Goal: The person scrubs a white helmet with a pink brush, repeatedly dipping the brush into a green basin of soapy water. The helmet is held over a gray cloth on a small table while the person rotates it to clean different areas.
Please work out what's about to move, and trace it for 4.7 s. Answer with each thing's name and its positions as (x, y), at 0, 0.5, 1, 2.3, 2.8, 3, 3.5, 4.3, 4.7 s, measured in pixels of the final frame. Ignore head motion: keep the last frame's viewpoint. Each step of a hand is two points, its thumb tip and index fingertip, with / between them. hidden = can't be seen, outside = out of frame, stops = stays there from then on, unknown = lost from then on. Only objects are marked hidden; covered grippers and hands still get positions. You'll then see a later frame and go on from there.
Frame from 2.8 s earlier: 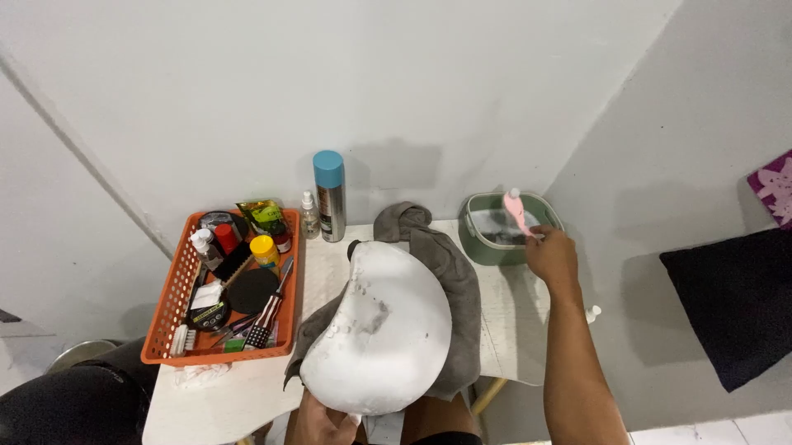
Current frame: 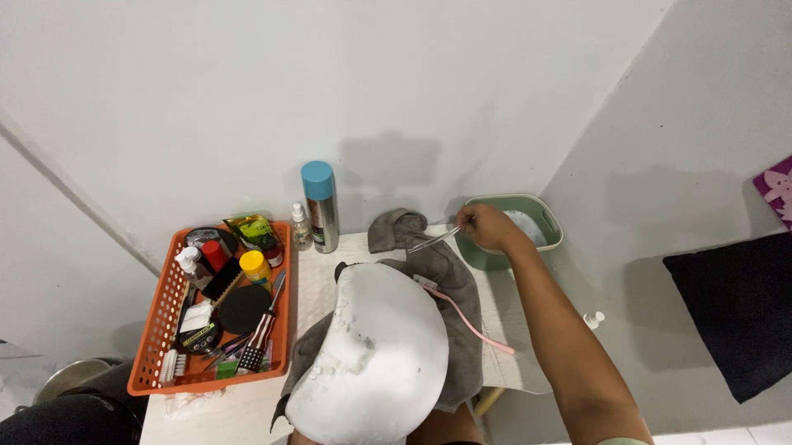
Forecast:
white helmet: hidden hidden hidden (378, 347) (398, 343) (416, 326) (430, 324) (425, 325) (425, 310)
pink scrub brush: (464, 316) (464, 316) (454, 302) (521, 240) (492, 280) (481, 325) (499, 303) (495, 291) (487, 305)
thin silvery utensil: (436, 239) (449, 241) (469, 244) stops
right hand: (465, 230)/(458, 227) (474, 243)/(470, 225) (488, 324)/(477, 316) (535, 277)/(532, 259) (531, 316)/(519, 304) (533, 354)/(519, 342) (533, 330)/(524, 319) (532, 318)/(523, 306) (528, 325)/(515, 319)

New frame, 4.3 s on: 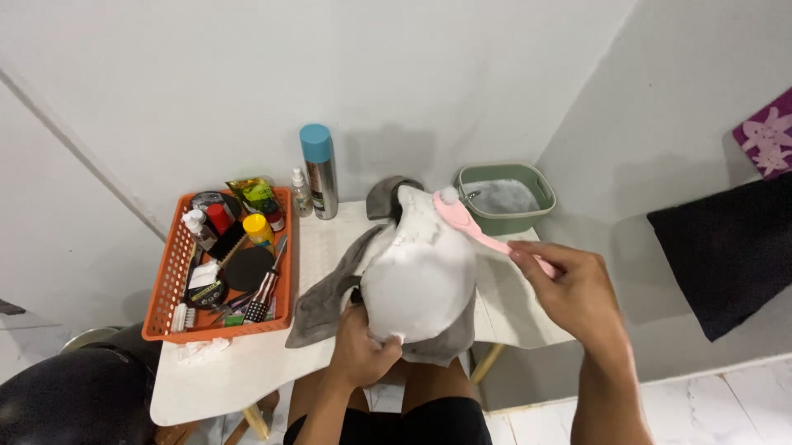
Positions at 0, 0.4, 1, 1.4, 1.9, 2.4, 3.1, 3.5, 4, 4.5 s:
white helmet: (418, 272) (419, 261) (421, 258) (413, 252) (419, 254) (420, 254) (411, 275) (410, 284) (404, 297) (375, 287)
pink scrub brush: (483, 236) (475, 250) (467, 226) (422, 264) (436, 236) (435, 219) (412, 269) (428, 240) (421, 232) (443, 270)
left hand: (397, 336)/(394, 326) (369, 319)/(373, 317) (429, 272)/(384, 232) (420, 274)/(382, 238) (413, 279)/(393, 243) (407, 277)/(388, 243) (397, 311)/(374, 270) (392, 318)/(371, 275) (379, 343)/(356, 290) (347, 337)/(326, 309)
right hand: (516, 259)/(509, 250) (512, 267)/(502, 263) (488, 253)/(475, 245) (463, 260)/(453, 253) (459, 240)/(464, 239) (455, 234)/(463, 238) (447, 275)/(438, 266) (444, 254)/(450, 259) (442, 249)/(439, 258) (472, 298)/(457, 288)

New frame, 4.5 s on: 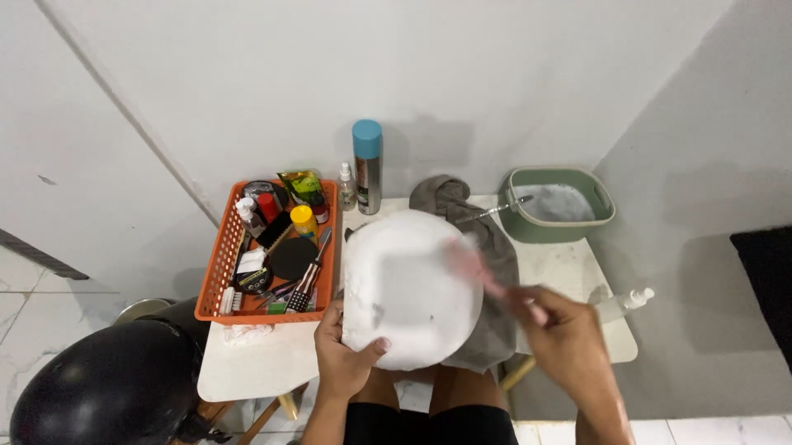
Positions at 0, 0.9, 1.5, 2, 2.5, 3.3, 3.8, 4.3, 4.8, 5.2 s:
white helmet: (411, 290) (408, 272) (409, 273) (411, 278) (409, 272) (407, 272) (410, 276) (416, 276) stops
pink scrub brush: (488, 282) (557, 215) (514, 262) (480, 272) (440, 306) (448, 308) (476, 268) (505, 260) (500, 272) (501, 264)
left hand: (383, 340)/(363, 309) (347, 302)/(356, 282) (354, 301)/(359, 283) (352, 283)/(360, 279) (346, 293)/(355, 277) (344, 292)/(354, 277) (348, 294)/(357, 280) (357, 304)/(359, 280) (359, 316)/(358, 282) (362, 304)/(358, 278)
right hand: (516, 314)/(501, 302) (578, 233)/(574, 229) (535, 287)/(526, 278) (483, 292)/(483, 300) (461, 334)/(460, 313) (472, 334)/(460, 321) (488, 290)/(478, 289) (516, 282)/(521, 301) (514, 290)/(506, 296) (514, 280)/(506, 301)

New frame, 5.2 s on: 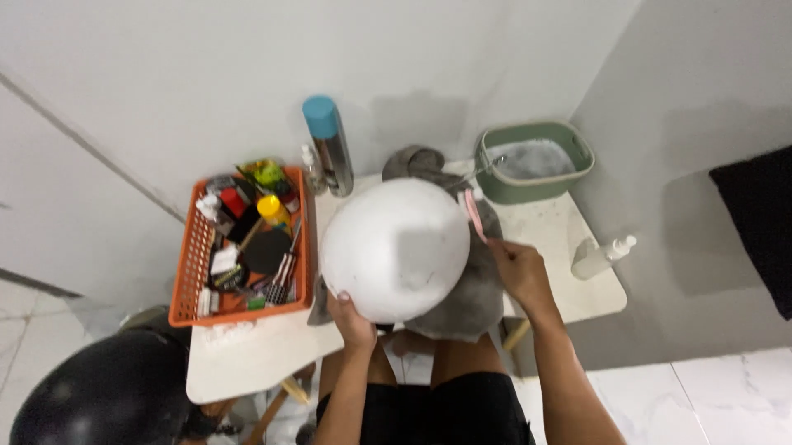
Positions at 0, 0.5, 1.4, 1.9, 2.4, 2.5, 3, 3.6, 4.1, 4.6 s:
white helmet: (395, 251) (391, 249) (388, 250) (390, 252) (392, 254) (396, 255) (396, 245) (431, 262) (429, 262) (399, 252)
pink scrub brush: (479, 226) (473, 208) (452, 221) (436, 246) (465, 217) (477, 211) (510, 238) (491, 264) (488, 262) (496, 251)
left hand: (341, 286)/(336, 261) (344, 286)/(335, 257) (348, 307)/(346, 268) (346, 310)/(344, 266) (346, 300)/(334, 259) (349, 300)/(333, 262) (401, 327)/(349, 283) (397, 318)/(404, 303) (397, 262)/(412, 248) (423, 275)/(402, 243)
right hand: (494, 241)/(489, 263) (495, 230)/(490, 234) (470, 238)/(486, 259) (463, 252)/(459, 247) (491, 244)/(483, 245) (494, 226)/(492, 229) (507, 270)/(503, 257) (463, 322)/(490, 272) (474, 318)/(491, 268) (518, 283)/(503, 266)

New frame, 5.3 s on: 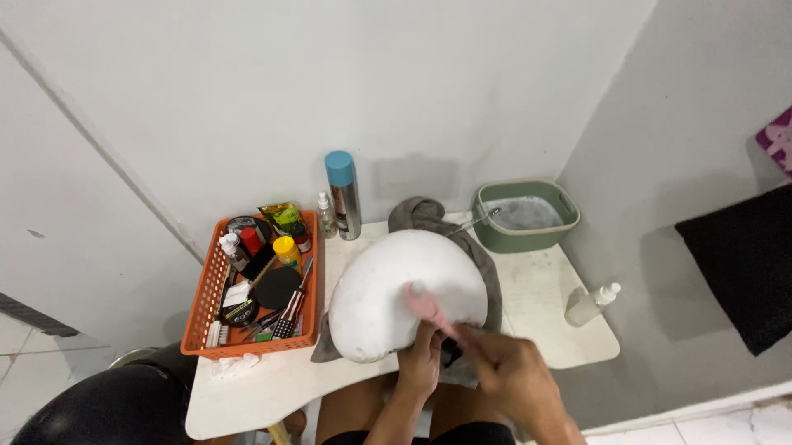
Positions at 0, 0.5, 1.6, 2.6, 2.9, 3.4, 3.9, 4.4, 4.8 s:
white helmet: (406, 290) (403, 294) (395, 279) (397, 271) (395, 270) (399, 268) (405, 261) stops
pink scrub brush: (438, 318) (487, 277) (534, 215) (524, 235) (528, 235) (501, 270) (444, 291) (412, 317) (433, 297)
left hand: (432, 320)/(419, 322) (405, 379)/(394, 369) (378, 328)/(333, 310) (360, 321)/(325, 301) (364, 321)/(328, 301) (361, 322)/(328, 299) (372, 314)/(336, 287) stops
right hand: (467, 339)/(463, 330) (503, 306)/(498, 295) (549, 241)/(540, 235) (536, 261)/(533, 250) (536, 266)/(532, 255) (520, 305)/(510, 290) (465, 322)/(456, 309) (441, 326)/(433, 329) (443, 317)/(440, 308)

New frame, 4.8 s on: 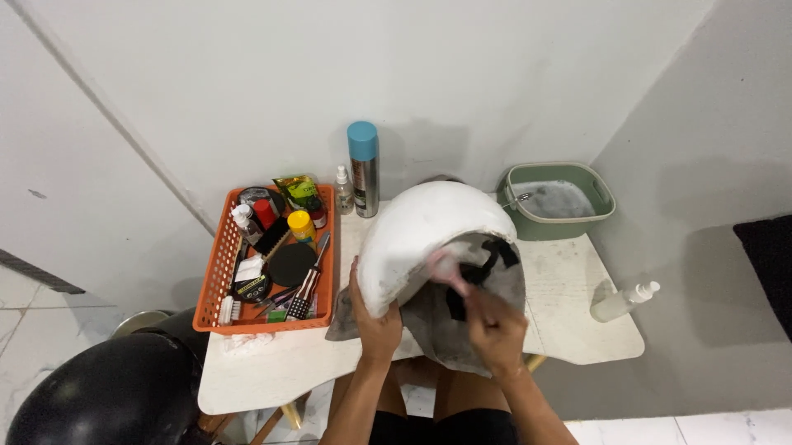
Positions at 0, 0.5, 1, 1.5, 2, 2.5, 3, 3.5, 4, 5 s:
white helmet: (427, 240) (426, 239) (426, 240) (427, 238) (417, 237) (419, 238) (416, 238) (428, 242) (451, 263) (453, 260)
pink scrub brush: (458, 282) (456, 276) (460, 273) (463, 263) (441, 269) (440, 275) (438, 276) (469, 280) (530, 261) (528, 267)
left hand: (389, 293)/(355, 264) (396, 294)/(353, 263) (389, 294)/(354, 266) (389, 296)/(355, 266) (389, 296)/(353, 266) (389, 297)/(355, 266) (386, 294)/(348, 267) (393, 298)/(357, 267) (422, 310)/(382, 279) (404, 309)/(380, 274)
right hand: (468, 304)/(465, 294) (468, 301)/(466, 290) (470, 295)/(474, 280) (466, 288)/(471, 269) (455, 288)/(455, 264) (457, 299)/(451, 283) (456, 303)/(452, 280) (496, 308)/(490, 284) (542, 301)/(528, 303) (542, 312)/(529, 291)

